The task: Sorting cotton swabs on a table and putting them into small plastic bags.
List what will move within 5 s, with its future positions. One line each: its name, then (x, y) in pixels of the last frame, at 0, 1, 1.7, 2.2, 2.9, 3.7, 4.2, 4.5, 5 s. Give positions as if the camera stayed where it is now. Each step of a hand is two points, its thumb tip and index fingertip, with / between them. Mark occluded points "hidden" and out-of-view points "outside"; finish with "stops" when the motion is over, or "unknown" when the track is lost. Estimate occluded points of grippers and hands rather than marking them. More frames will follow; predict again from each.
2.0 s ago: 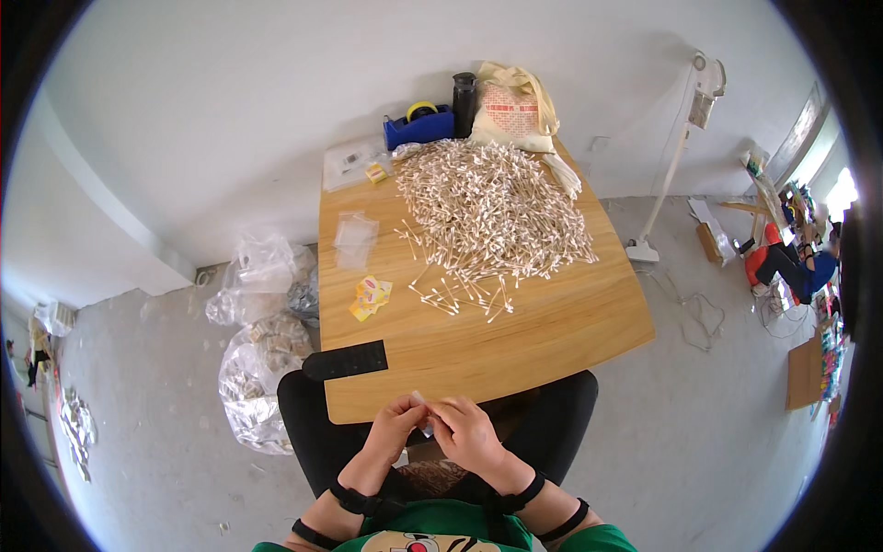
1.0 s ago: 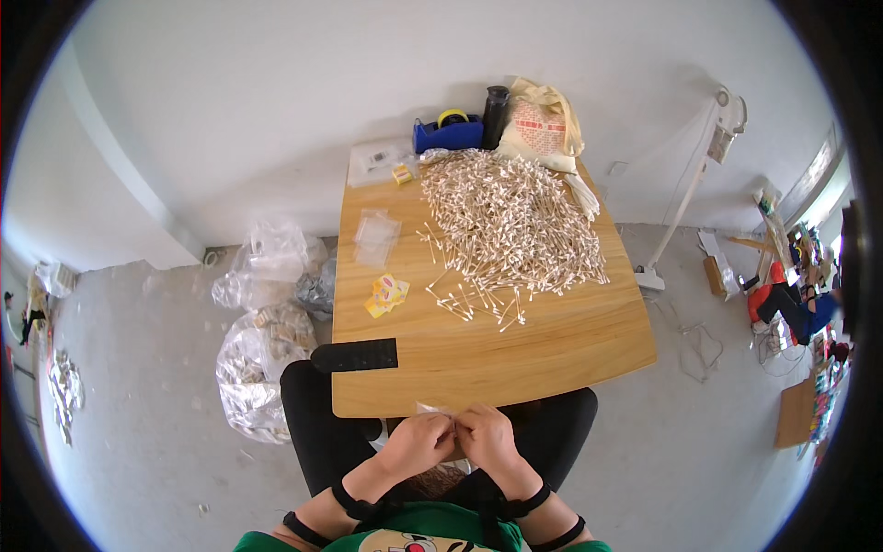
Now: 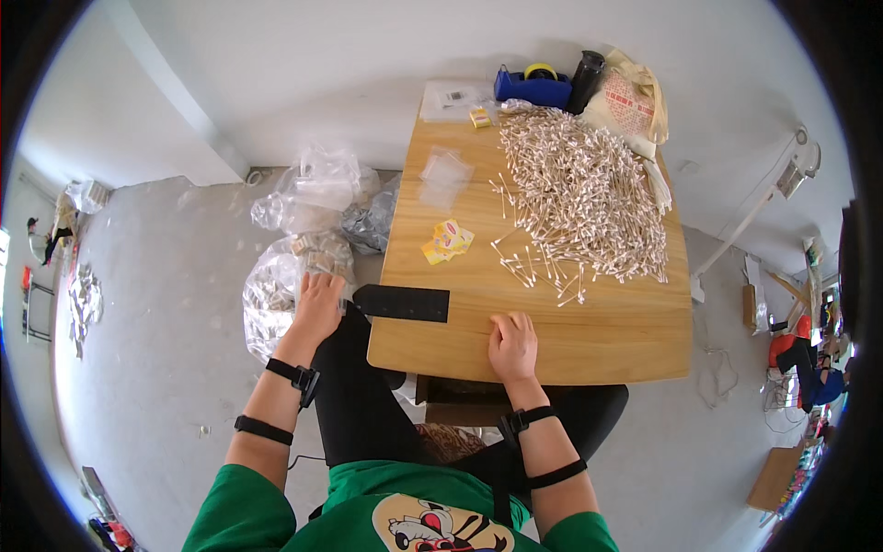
small clear plastic bag: (344, 304) (359, 291) (377, 301) stops
left hand: (343, 308)/(343, 286) (381, 310)/(403, 274) (465, 317)/(469, 293) (478, 288)/(491, 272) (474, 317)/(476, 296) (486, 332)/(479, 302) (482, 334)/(476, 310) (480, 323)/(478, 303) (500, 283)/(494, 279)
right hand: (499, 325)/(497, 320) (497, 330)/(495, 325) (516, 284)/(522, 278) (506, 319)/(509, 318) (522, 295)/(526, 291) (515, 311)/(513, 301) (510, 310)/(511, 308) (505, 320)/(508, 317) (530, 312)/(532, 309)

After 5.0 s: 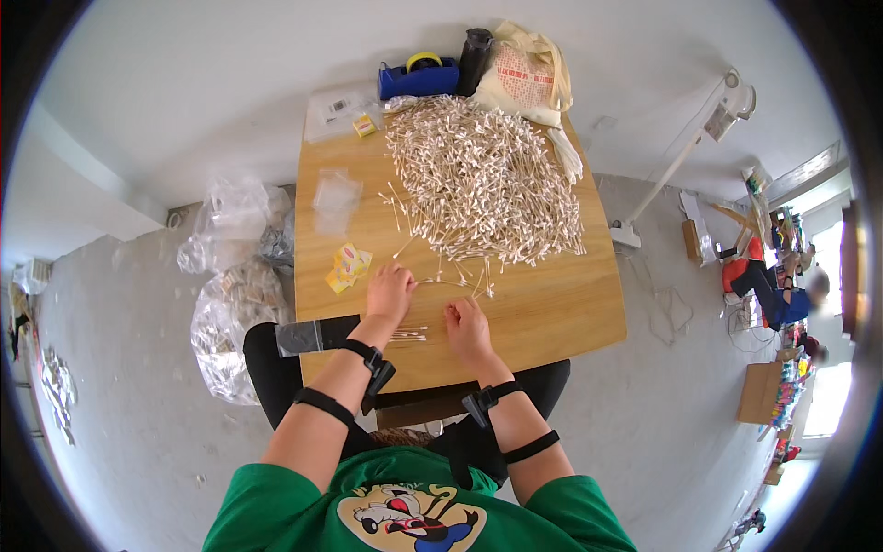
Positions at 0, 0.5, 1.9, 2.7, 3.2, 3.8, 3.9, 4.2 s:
left hand: (414, 286)/(408, 284) (396, 309)/(393, 308) (386, 320)/(381, 302) (399, 326)/(401, 313) (398, 326)/(403, 314) (399, 323)/(398, 312) (398, 324)/(397, 312) (406, 332)/(408, 311)
right hand: (448, 311)/(450, 307) (447, 309)/(449, 302) (455, 296)/(450, 295) (451, 311)/(449, 304) (437, 297)/(434, 293) (449, 313)/(448, 312) (451, 319)/(450, 318) (454, 371)/(455, 367)

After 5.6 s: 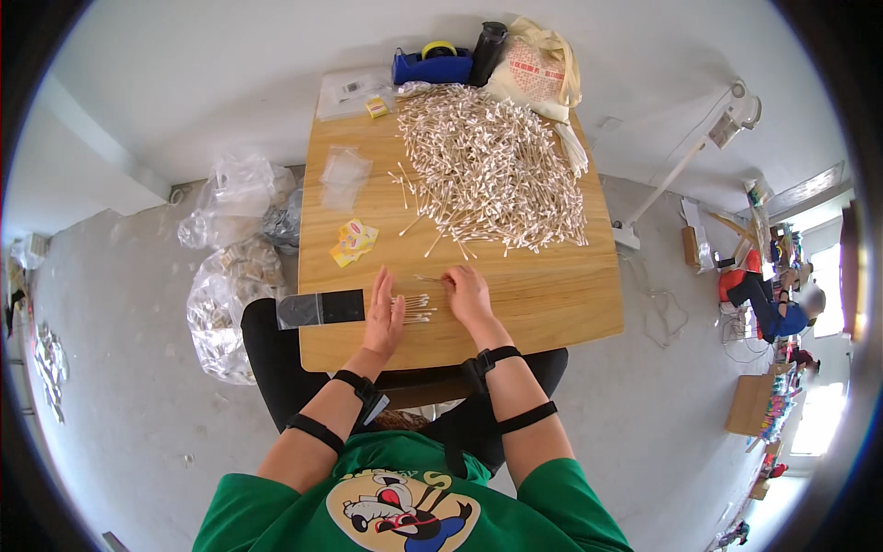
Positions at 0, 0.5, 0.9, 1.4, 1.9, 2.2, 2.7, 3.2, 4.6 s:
left hand: (399, 297)/(390, 273) (399, 304)/(399, 278) (401, 308)/(404, 283) (393, 307)/(392, 284) (391, 305)/(385, 282) (392, 304)/(389, 281) (386, 288)/(384, 281) (371, 273)/(370, 272) (388, 274)/(384, 273)
right hand: (449, 281)/(447, 276) (424, 285)/(422, 282) (464, 309)/(464, 308) (464, 313)/(470, 311) (433, 281)/(436, 280) (427, 275)/(427, 270) (432, 278)/(431, 275) (433, 285)/(428, 281) (451, 272)/(452, 268)

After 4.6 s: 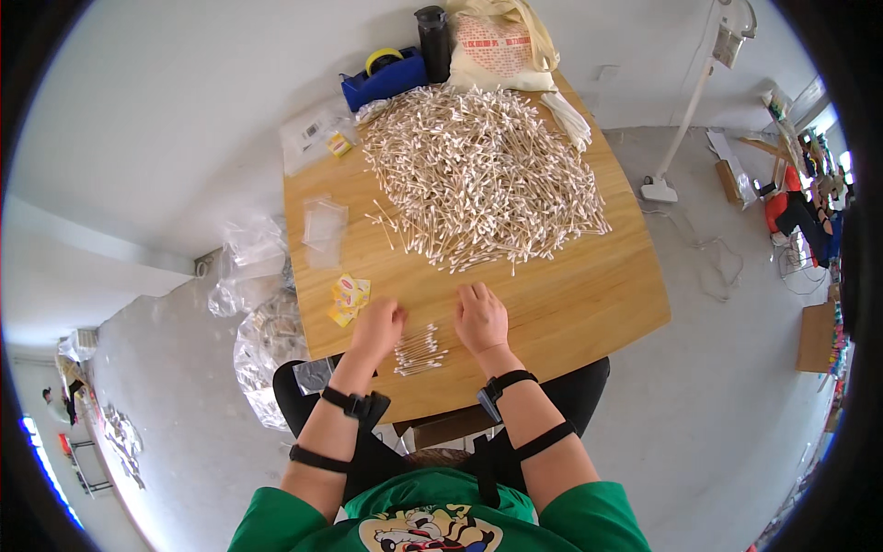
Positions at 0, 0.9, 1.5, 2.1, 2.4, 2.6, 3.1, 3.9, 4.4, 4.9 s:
left hand: (401, 315)/(396, 316) (394, 293)/(391, 290) (405, 309)/(404, 308) (403, 314)/(398, 313) (403, 309)/(399, 308) (398, 304)/(398, 302) (407, 319)/(406, 320) (389, 329)/(389, 305) (411, 338)/(395, 310) (425, 348)/(401, 318)
right hand: (462, 301)/(463, 297) (459, 301)/(462, 298) (459, 299)/(462, 296) (459, 298)/(463, 294) (459, 299)/(462, 294) (458, 299)/(462, 293) (461, 299)/(463, 294) (441, 308)/(432, 295) (462, 314)/(457, 298) (460, 330)/(461, 305)

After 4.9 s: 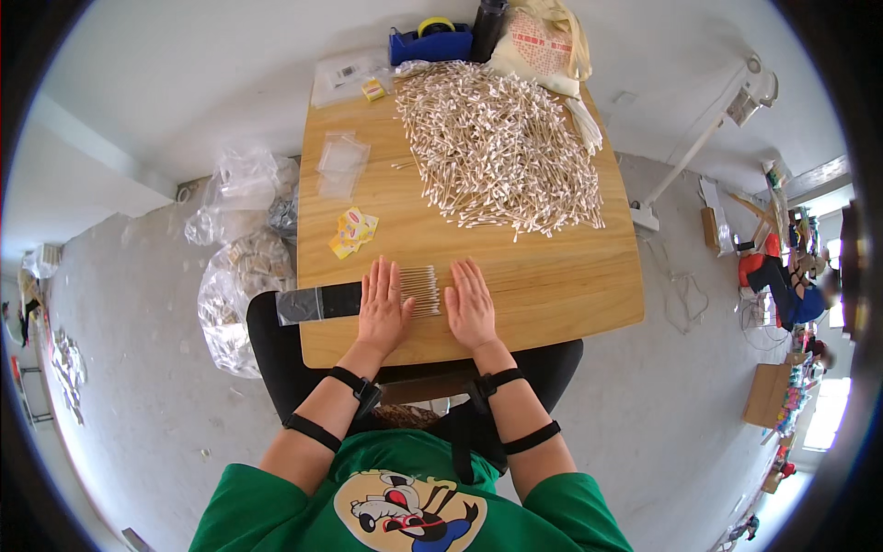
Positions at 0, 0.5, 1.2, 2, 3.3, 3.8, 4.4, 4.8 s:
left hand: (414, 299)/(397, 263) (414, 278)/(398, 246) (418, 296)/(409, 264) (420, 297)/(411, 266) unknown
right hand: (455, 284)/(460, 260) (426, 276)/(430, 251) (453, 301)/(448, 308) (452, 301)/(446, 310) (450, 295)/(443, 297) (450, 290)/(444, 292) (445, 283)/(443, 285) (435, 279)/(428, 267)

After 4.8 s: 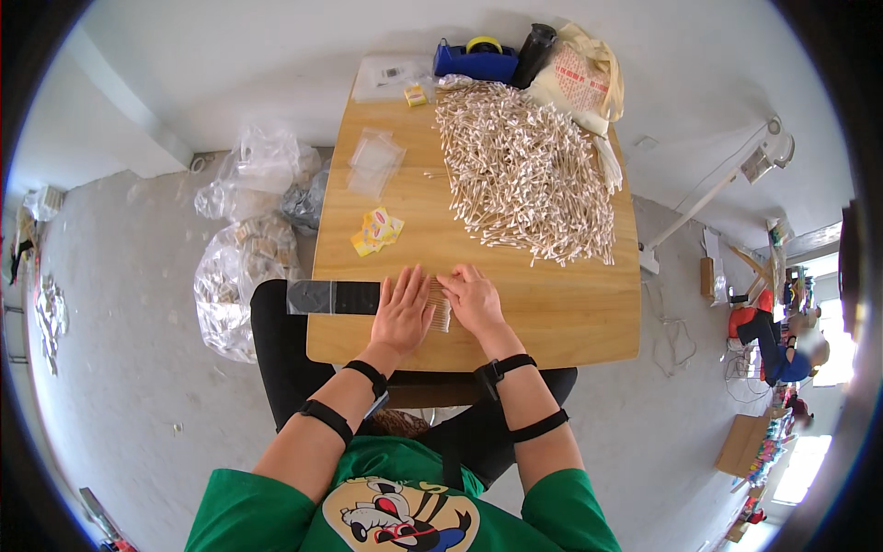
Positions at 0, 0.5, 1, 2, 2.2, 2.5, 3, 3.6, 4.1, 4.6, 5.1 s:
row of cotton swabs: (437, 306) (436, 305) (422, 312) (350, 296) (344, 294) (341, 294) (329, 296) (321, 296) (331, 297) stops
yellow paper label: hidden hidden hidden hidden hidden (379, 223) (379, 223) (379, 223) (389, 221) (394, 218) (362, 278)
left hand: (432, 308)/(425, 276) (432, 307)/(425, 274) (411, 304)/(402, 274) (337, 297)/(332, 301) (337, 298)/(332, 303) (339, 298)/(333, 304) (292, 271)/(309, 258) (287, 269)/(310, 250) (309, 271)/(331, 255) (314, 268)/(337, 253) (313, 265)/(336, 252)
right hand: (447, 290)/(442, 278) (446, 311)/(451, 287) (428, 324)/(437, 294) (367, 307)/(363, 274) (360, 305)/(358, 273) (355, 307)/(356, 275) (354, 285)/(360, 260) (337, 291)/(349, 260) (392, 225)/(409, 214) (403, 218)/(415, 226) (377, 286)/(379, 288)

